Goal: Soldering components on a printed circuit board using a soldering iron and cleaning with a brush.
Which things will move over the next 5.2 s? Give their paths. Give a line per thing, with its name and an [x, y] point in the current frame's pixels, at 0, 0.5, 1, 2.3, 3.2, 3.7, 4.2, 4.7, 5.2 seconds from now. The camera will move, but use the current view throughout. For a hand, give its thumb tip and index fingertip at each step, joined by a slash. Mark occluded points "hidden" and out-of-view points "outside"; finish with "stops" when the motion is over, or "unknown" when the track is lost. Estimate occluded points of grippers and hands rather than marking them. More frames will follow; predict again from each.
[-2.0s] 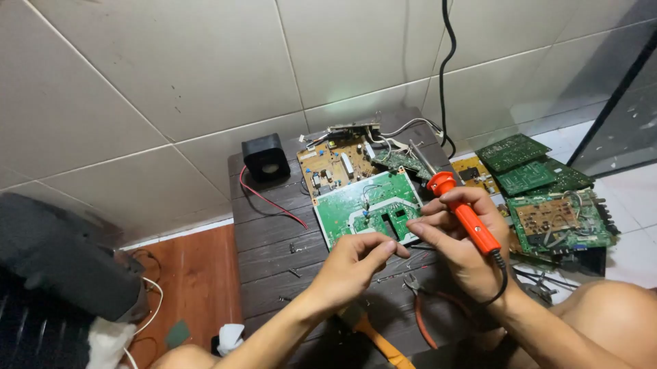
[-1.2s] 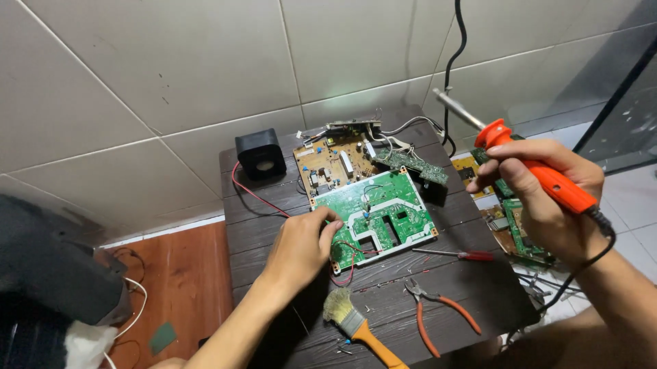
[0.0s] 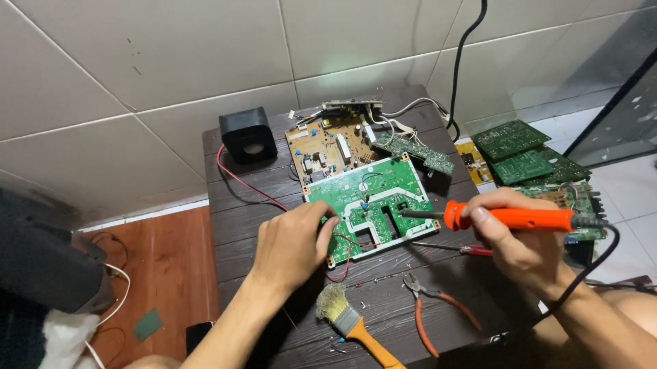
orange soldering iron: [485, 217] [467, 243] [454, 239] [452, 235] [452, 234] [451, 234] [451, 234] [460, 227] [528, 191]
left hand: [334, 221]/[327, 221] [338, 234]/[329, 237] [340, 232]/[331, 239] [338, 230]/[329, 237] [339, 230]/[330, 238] [339, 232]/[330, 238] [339, 231]/[329, 238] [338, 229]/[328, 234] [306, 209]/[295, 208]
right hand: [478, 210]/[468, 215] [457, 244]/[447, 239] [447, 245]/[439, 235] [442, 235]/[440, 229] [444, 232]/[440, 227] [443, 231]/[440, 227] [444, 233]/[442, 227] [452, 225]/[450, 222] [519, 182]/[512, 182]

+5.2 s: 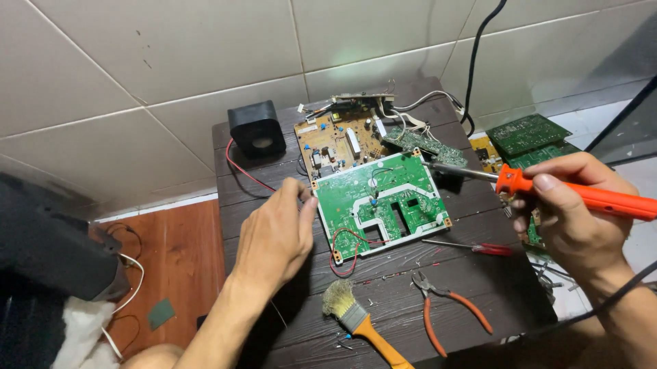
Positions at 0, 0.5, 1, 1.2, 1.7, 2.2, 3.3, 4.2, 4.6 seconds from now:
orange soldering iron: [547, 188] [566, 188] [540, 204] [507, 230] [479, 245] [475, 247] [481, 244] [502, 232] [516, 225]
thin solder wire: [278, 314] [262, 325] [322, 227] [321, 225] [336, 216] [338, 210] [338, 210] [331, 208] [330, 210]
left hand: [314, 202]/[303, 201] [296, 195]/[274, 233] [341, 234]/[335, 232] [340, 233]/[337, 231] [348, 220]/[345, 219] [346, 213]/[342, 210] [346, 213]/[342, 210] [343, 212]/[337, 207] [343, 221]/[337, 211]
right hand: [538, 178]/[531, 178] [560, 176]/[552, 174] [529, 194]/[520, 193] [499, 227]/[491, 223] [468, 248]/[462, 247] [465, 251]/[458, 250] [472, 246]/[466, 244] [491, 231]/[488, 228] [507, 221]/[501, 220]

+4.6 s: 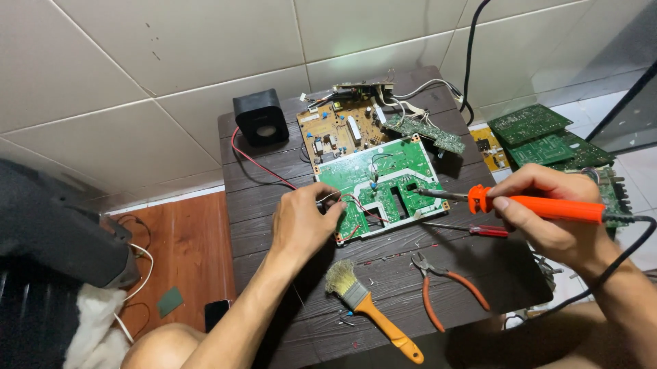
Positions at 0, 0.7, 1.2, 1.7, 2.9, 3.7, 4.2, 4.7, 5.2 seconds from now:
orange soldering iron: [510, 203] [509, 204] [515, 201] [504, 200] [514, 156] [492, 142] [494, 162] [500, 157] [509, 163]
thin solder wire: [332, 195] [330, 193] [319, 186] hidden [296, 262] [305, 256] [300, 281] [298, 276] [294, 279]
left hand: [345, 205]/[339, 196] [340, 202]/[337, 194] [333, 184]/[327, 188] [317, 197]/[322, 204] [324, 160]/[319, 170] [349, 158]/[341, 171] [372, 234]/[337, 181] [352, 239]/[329, 186] [355, 194]/[330, 186]
right hand: [501, 199]/[496, 199] [500, 202]/[495, 200] [506, 198]/[501, 196] [493, 200]/[487, 199] [501, 158]/[482, 153] [479, 136]/[469, 148] [482, 159]/[472, 162] [489, 151]/[478, 160] [498, 156]/[488, 166]

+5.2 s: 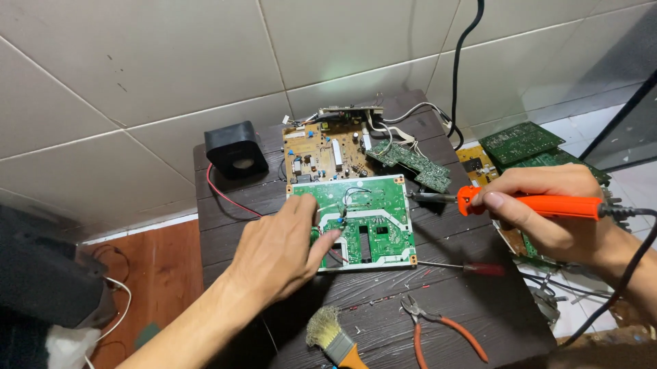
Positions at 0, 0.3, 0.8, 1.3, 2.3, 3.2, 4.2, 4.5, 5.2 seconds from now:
orange soldering iron: [501, 203] [491, 209] [479, 215] [471, 223] [468, 224] [476, 219] [474, 216] [462, 220] [455, 221]
thin solder wire: [269, 333] [286, 333] hidden hidden hidden hidden [317, 298] stops
left hand: [337, 233]/[310, 224] [341, 228]/[325, 240] [346, 236]/[328, 251] [347, 237]/[329, 248] [353, 237]/[334, 247] [345, 241]/[339, 246] [338, 233]/[329, 241] stops
right hand: [489, 196]/[478, 205] [482, 204]/[471, 210] [466, 214]/[457, 219] [462, 224]/[457, 223] [458, 224]/[455, 227] [466, 219]/[462, 219] [463, 215]/[459, 214] [452, 222]/[448, 221] [444, 222]/[442, 221]

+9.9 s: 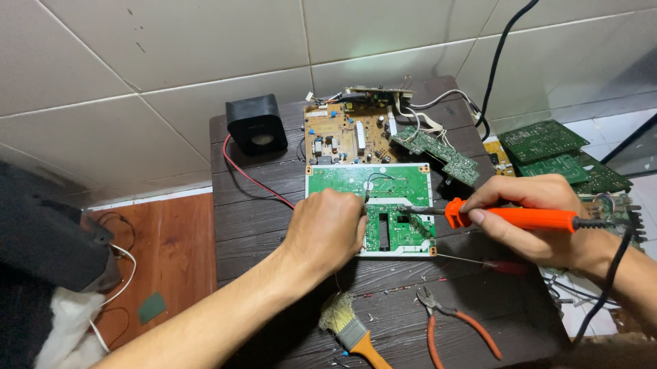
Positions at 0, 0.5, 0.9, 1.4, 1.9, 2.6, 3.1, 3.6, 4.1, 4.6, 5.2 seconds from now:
thin solder wire: [338, 282] [340, 282] [341, 282] [342, 282] [344, 282] [344, 281] [347, 282] [349, 282] stops
left hand: [359, 215]/[346, 224] [362, 216]/[347, 227] [363, 216]/[348, 225] [365, 216]/[348, 225] [366, 215]/[351, 226] [364, 214]/[351, 227] [372, 214]/[360, 228] stops

